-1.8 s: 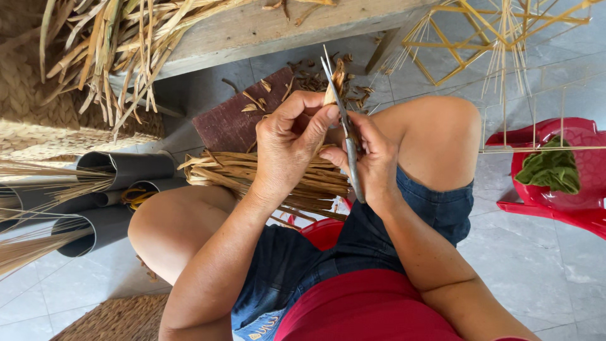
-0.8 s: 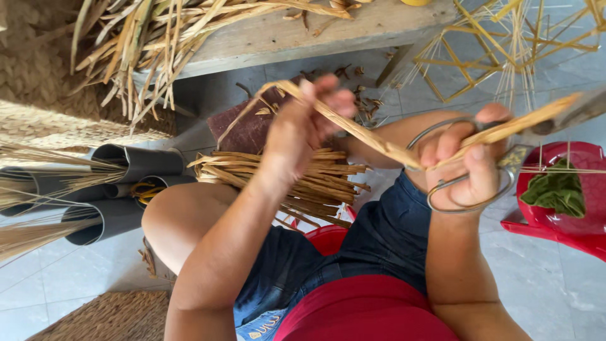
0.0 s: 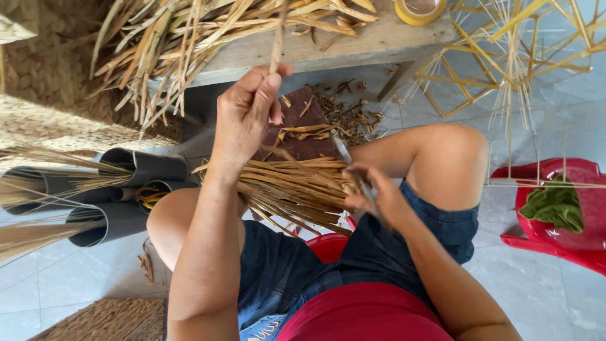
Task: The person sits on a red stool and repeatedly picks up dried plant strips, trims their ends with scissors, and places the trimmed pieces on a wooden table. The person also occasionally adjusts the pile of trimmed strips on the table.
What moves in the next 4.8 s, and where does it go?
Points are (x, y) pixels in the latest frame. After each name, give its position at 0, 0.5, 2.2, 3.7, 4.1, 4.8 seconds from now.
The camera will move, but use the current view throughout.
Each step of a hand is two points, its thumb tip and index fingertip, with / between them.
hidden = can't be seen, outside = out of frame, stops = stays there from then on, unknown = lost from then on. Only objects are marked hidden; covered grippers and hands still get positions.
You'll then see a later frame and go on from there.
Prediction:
metal scissors: (358, 178) (392, 128) (308, 37) (373, 130) (382, 133) (380, 133)
dried plant strip: (276, 57) (349, 113) (236, 82) hidden hidden hidden
left hand: (276, 76)/(291, 72) (328, 129)/(338, 127) (81, 50)/(66, 41) unknown
right hand: (346, 202)/(348, 170) (374, 155)/(379, 127) (293, 29)/(294, 9) (358, 141)/(362, 132) (368, 140)/(371, 131) (368, 142)/(369, 134)

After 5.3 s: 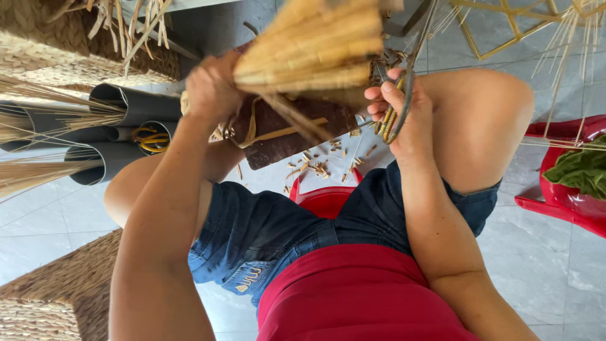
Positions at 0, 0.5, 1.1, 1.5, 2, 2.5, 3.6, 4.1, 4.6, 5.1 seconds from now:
metal scissors: (408, 74) (410, 69) (420, 63) (406, 63) outside (361, 16) (379, 34) (604, 29) (415, 19) (410, 30)
dried plant strip: (289, 131) (289, 131) (300, 114) (319, 59) (307, 26) (305, 9) (332, 16) (409, 4) outside outside
bundle of dried plant strips: (289, 57) (278, 73) (266, 65) stops
left hand: (243, 84)/(239, 67) (276, 113)/(258, 60) (300, 120)/(289, 117) (324, 77)/(325, 70) (316, 48)/(329, 31) (306, 22)/(319, 14) (330, 42)/(336, 23) outside outside (307, 45)/(313, 48)
right hand: (388, 86)/(392, 75) (389, 83)/(393, 72) (395, 80)/(400, 66) (380, 82)/(386, 61) (331, 29)/outside (328, 80)/(359, 8) (338, 61)/(361, 32) (542, 16)/outside (381, 59)/(413, 4) (379, 75)/(396, 23)

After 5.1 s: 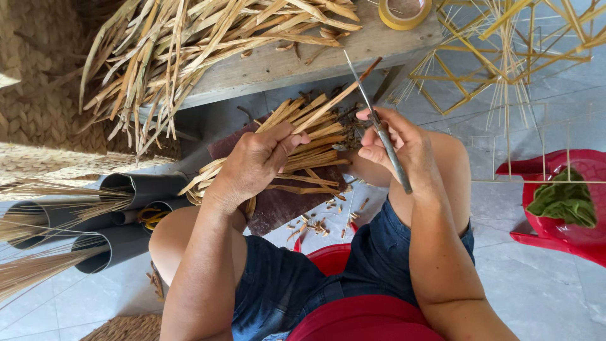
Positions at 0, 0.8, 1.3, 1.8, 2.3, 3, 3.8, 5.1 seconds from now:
metal scissors: (375, 119) (275, 181) (286, 146) (297, 115) (299, 108) (421, 88) (308, 131) (380, 144)
dried plant strip: (312, 117) (153, 138) hidden hidden hidden hidden hidden hidden
dried plant strip: hidden hidden hidden hidden hidden (339, 113) (278, 111) (333, 134)
left hand: (297, 140)/(302, 140) (88, 99)/(122, 96) (16, 123)/outside (183, 94)/(187, 99) (266, 118)/(259, 108) (321, 140)/(329, 127) (273, 113)/(278, 110) (334, 140)/(339, 134)
right hand: (357, 153)/(363, 115) (285, 199)/(283, 178) unknown

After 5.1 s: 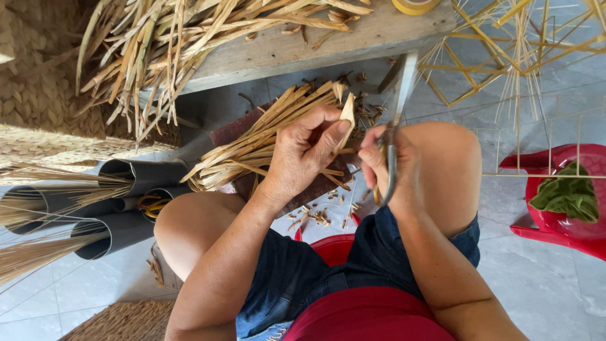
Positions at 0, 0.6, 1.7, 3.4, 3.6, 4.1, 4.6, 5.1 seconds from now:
metal scissors: (391, 133) (524, 167) (352, 182) (344, 183) (283, 210) (328, 136) outside (517, 211)
dried plant strip: (345, 121) (402, 148) (169, 59) (339, 114) (239, 126) (178, 131) hidden hidden
left hand: (346, 127)/(350, 122) (335, 126)/(363, 136) (179, 77)/(201, 48) (313, 142)/(339, 163) (214, 123)/(252, 144) (63, 104)/(86, 106) (87, 46)/(72, 40) (397, 220)/(400, 198)
right hand: (356, 150)/(362, 141) (517, 158)/(513, 138) (354, 199)/(353, 169) (314, 188)/(323, 163) (272, 221)/(274, 196) (327, 134)/(317, 118) (322, 27)/(326, 3) (486, 211)/(501, 204)

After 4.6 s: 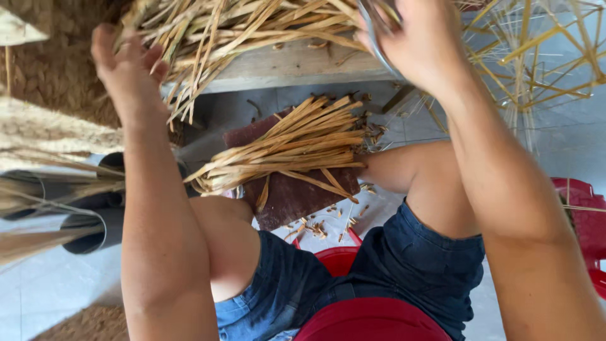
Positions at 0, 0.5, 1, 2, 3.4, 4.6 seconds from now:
metal scissors: (374, 19) (520, 233) (534, 190) (534, 175) (418, 116) (439, 115)
left hand: (133, 33)/(113, 26) (411, 233)/(415, 211) (416, 203)/(415, 187) (240, 312)/(222, 305) (304, 124)/(303, 123) (374, 146)/(371, 127)
right hand: (369, 43)/(377, 23) (490, 231)/(505, 225) (493, 189)/(511, 184) (530, 141)/(528, 135) (401, 124)/(395, 106) (375, 133)/(409, 104)

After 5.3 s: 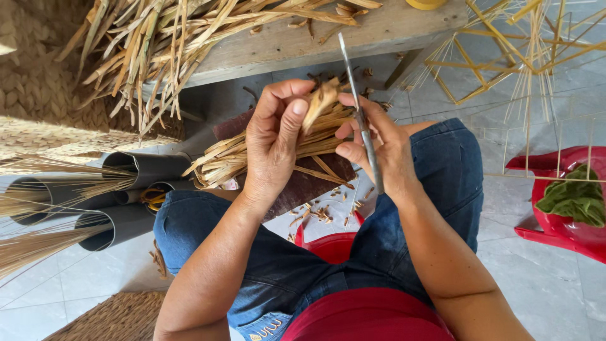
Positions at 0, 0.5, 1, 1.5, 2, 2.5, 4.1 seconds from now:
metal scissors: (361, 116) (351, 121) (337, 132) (364, 123) (391, 119) (508, 108) (402, 117)
dried plant strip: (314, 109) (331, 119) (318, 104) (349, 105) (372, 117) (358, 129) (330, 105)
left hand: (303, 105)/(308, 90) (324, 116)/(327, 110) (310, 109)/(310, 103) (344, 126)/(341, 114) (354, 132)/(354, 117) (276, 80)/(298, 78) (324, 126)/(331, 122)
right hand: (334, 149)/(350, 97) (325, 150)/(335, 114) (314, 168)/(331, 113) (335, 149)/(351, 118) (353, 141)/(371, 113) (465, 133)/(457, 119) (370, 141)/(382, 117)

